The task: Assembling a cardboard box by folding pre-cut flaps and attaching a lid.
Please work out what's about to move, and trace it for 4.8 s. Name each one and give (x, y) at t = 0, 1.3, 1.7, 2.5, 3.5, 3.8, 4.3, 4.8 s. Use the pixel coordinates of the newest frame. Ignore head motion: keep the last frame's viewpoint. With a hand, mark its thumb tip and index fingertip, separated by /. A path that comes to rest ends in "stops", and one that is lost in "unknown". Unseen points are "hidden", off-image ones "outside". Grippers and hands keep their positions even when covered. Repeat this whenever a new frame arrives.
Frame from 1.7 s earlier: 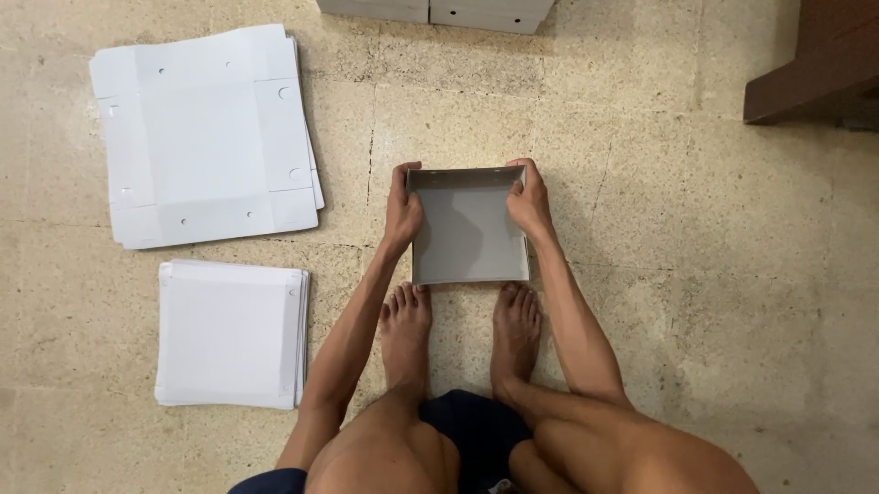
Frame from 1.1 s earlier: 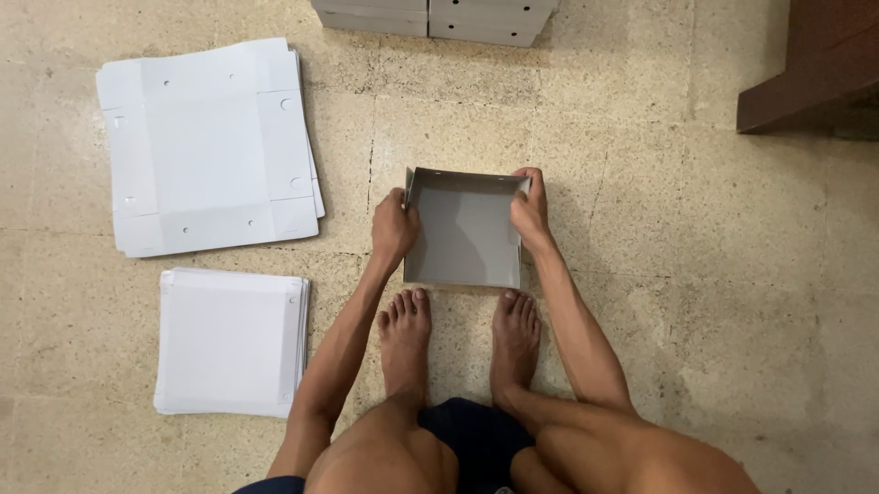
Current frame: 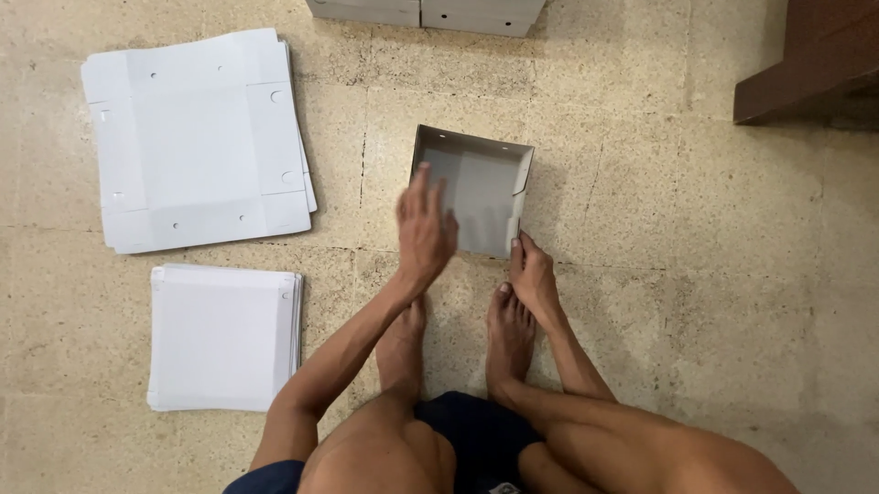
open cardboard box with grey interior: (470, 192) (452, 219) (451, 217) (446, 217) (442, 214) (442, 216) (438, 220) (445, 218)
left hand: (446, 208)/(444, 180) (391, 259)/(382, 265) (418, 237)/(401, 231) (492, 276)/(494, 268) (484, 272)/(487, 266) (486, 274)/(488, 264) (486, 272)/(493, 259) (496, 264)/(497, 251)
right hand: (517, 240)/(516, 234) (505, 257)/(513, 276) (504, 245)/(507, 258) (511, 251)/(505, 264) (500, 260)/(496, 273) (498, 263)/(495, 273) (498, 264)/(495, 272) (506, 263)/(505, 273)

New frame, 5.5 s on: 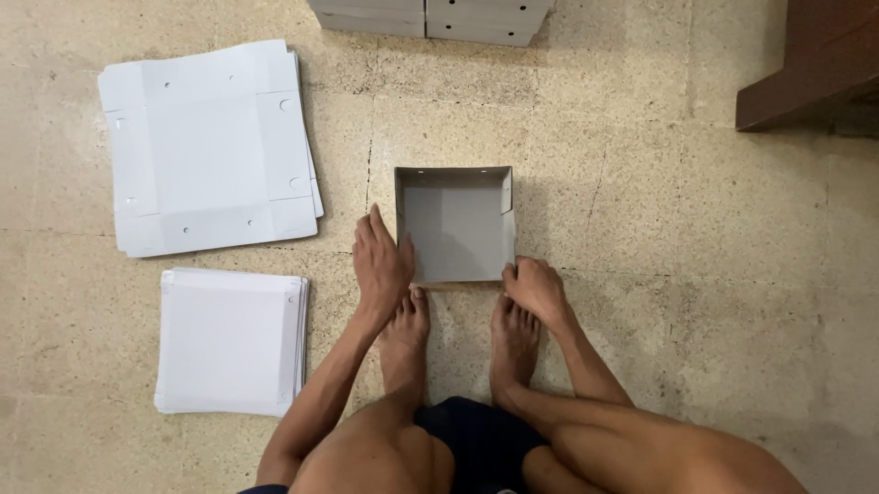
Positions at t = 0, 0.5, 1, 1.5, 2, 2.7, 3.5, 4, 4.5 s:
left hand: (406, 236)/(376, 209) (402, 278)/(392, 283) (402, 277)/(391, 282) (413, 205)/(385, 196) (402, 194)/(402, 192) (399, 197)/(402, 195) (400, 193)/(403, 195) (408, 264)/(396, 265) (401, 283)/(394, 286)
right hand: (510, 267)/(518, 284) (510, 274)/(526, 282) (510, 272)/(525, 277) (501, 210)/(520, 203) (505, 185)/(500, 198) (508, 186)/(507, 191) (507, 181)/(505, 188) (509, 269)/(524, 270) (516, 282)/(527, 290)

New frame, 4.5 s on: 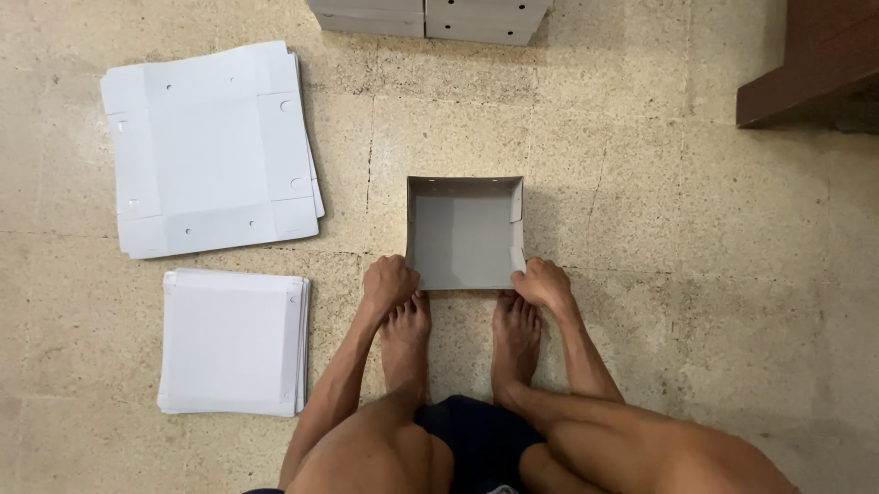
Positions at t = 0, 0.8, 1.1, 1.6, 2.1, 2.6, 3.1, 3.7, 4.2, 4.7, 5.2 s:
open cardboard box with grey interior: (466, 235) (446, 193) (465, 198) (467, 194) (452, 181) (468, 207) (468, 202) (458, 175) (474, 213) (479, 209) (479, 197)
left hand: (405, 277)/(399, 280) (413, 235)/(386, 210) (423, 242)/(408, 213) (421, 257)/(415, 223) (403, 226)/(372, 204) (430, 251)/(409, 212) (423, 254)/(418, 222) (411, 221)/(372, 208) (418, 208)/(413, 176) (430, 264)/(434, 234) (427, 258)/(421, 224)
right hand: (520, 275)/(531, 283) (510, 263)/(520, 268) (495, 260)/(515, 223) (506, 250)/(516, 221) (469, 285)/(467, 263) (500, 269)/(520, 235) (506, 257)/(516, 233) (489, 275)/(488, 273) (506, 265)/(544, 228) (516, 261)/(517, 237) (512, 259)/(529, 232)

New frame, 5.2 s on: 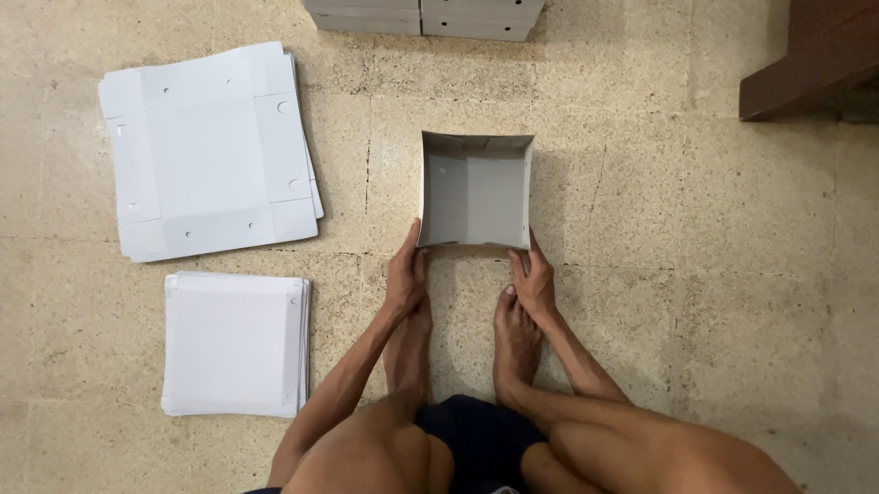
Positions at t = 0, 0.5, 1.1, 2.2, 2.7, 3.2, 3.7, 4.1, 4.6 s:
open cardboard box with grey interior: (477, 191) (472, 123) (490, 126) stops
white and grey cardboard lid sheet: (233, 344) (233, 344) (233, 344) (233, 344) (233, 344) (233, 344) (241, 354) (217, 371) (198, 338)
left hand: (426, 253)/(418, 219) (421, 183)/(418, 154) (423, 221)/(413, 196) (287, 372)/(257, 379) (299, 378)/(255, 386) (299, 373)/(256, 379) (300, 372)/(257, 379) (298, 372)/(255, 379) (291, 371)/(249, 380)
right hand: (511, 254)/(529, 226) (511, 187)/(520, 171) (531, 230)/(557, 205) (317, 295)/(318, 270) (309, 299)/(307, 261) (298, 299)/(287, 262) (298, 288)/(286, 266) (263, 297)/(270, 283) (278, 256)/(303, 267)

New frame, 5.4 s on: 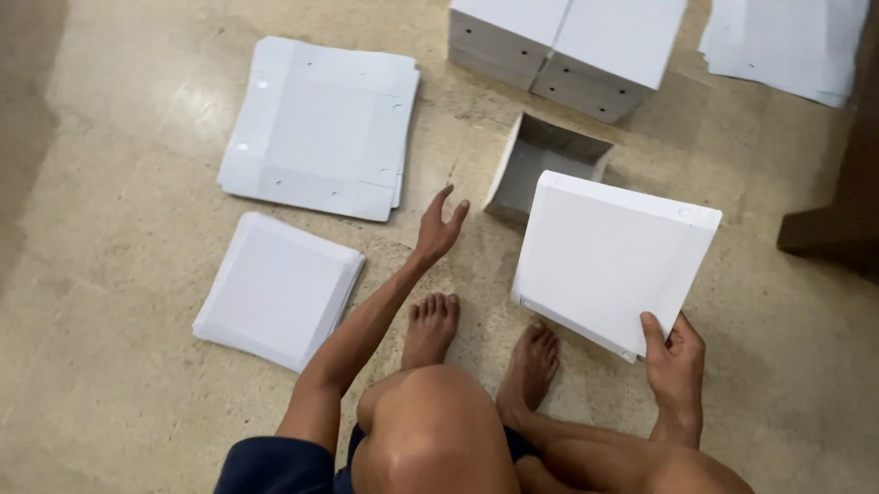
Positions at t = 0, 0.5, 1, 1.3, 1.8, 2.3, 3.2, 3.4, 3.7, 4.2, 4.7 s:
open cardboard box with grey interior: (545, 165) (627, 181) (652, 180) stops
white and grey cardboard lid sheet: (611, 263) (739, 281) (621, 219) (512, 213) (505, 234) (500, 235) (496, 243) (498, 239) (500, 241) (497, 243) (495, 230)
left hand: (466, 206)/(452, 188) (590, 209)/(582, 187) (493, 178)/(500, 184) (419, 179)/(432, 180) (473, 193)/(456, 173) (468, 192)/(476, 172) (464, 195)/(474, 189) (470, 198)/(478, 181) (491, 205)/(503, 188) (465, 204)/(476, 183) (491, 194)/(503, 183)
right hand: (646, 320)/(645, 310) (754, 356)/(750, 353) (639, 298)/(638, 270) (516, 272)/(509, 253) (507, 276)/(510, 263) (540, 203)/(566, 197) (543, 212)/(542, 204) (531, 214)/(541, 196) (501, 207)/(510, 189) (531, 224)/(547, 209) (523, 201)/(534, 175)

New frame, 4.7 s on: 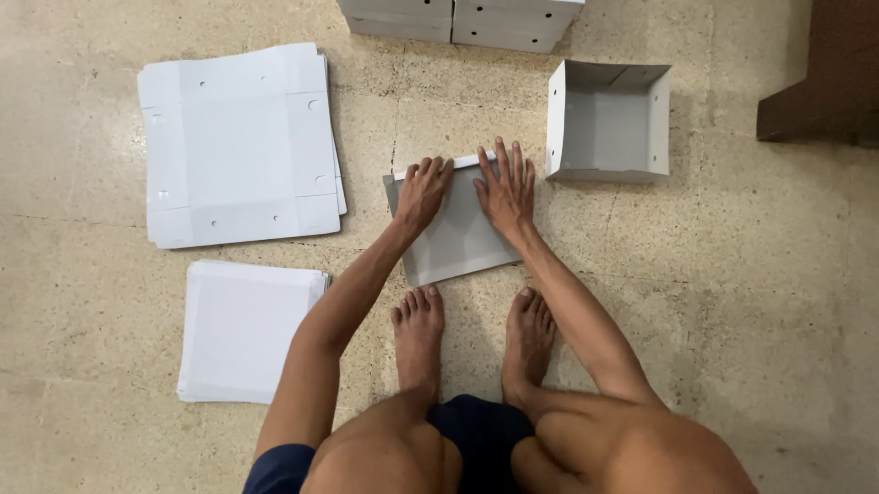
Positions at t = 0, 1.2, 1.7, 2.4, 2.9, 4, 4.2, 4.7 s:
white and grey cardboard lid sheet: (455, 218) (464, 224) (463, 225) (466, 228) (466, 230) (458, 231) (458, 224) (477, 236)
left hand: (440, 180)/(450, 164) (403, 179)/(404, 163) (415, 175)/(421, 167) (430, 199)/(438, 178) (416, 201)/(422, 177) (414, 180)/(395, 173) (406, 182)/(394, 180) (429, 268)/(409, 271)
right hand: (475, 180)/(480, 148) (514, 176)/(513, 176) (503, 172)/(500, 158) (460, 199)/(465, 176) (480, 204)/(494, 176) (505, 182)/(508, 161) (501, 179)/(509, 150) (530, 196)/(542, 176)

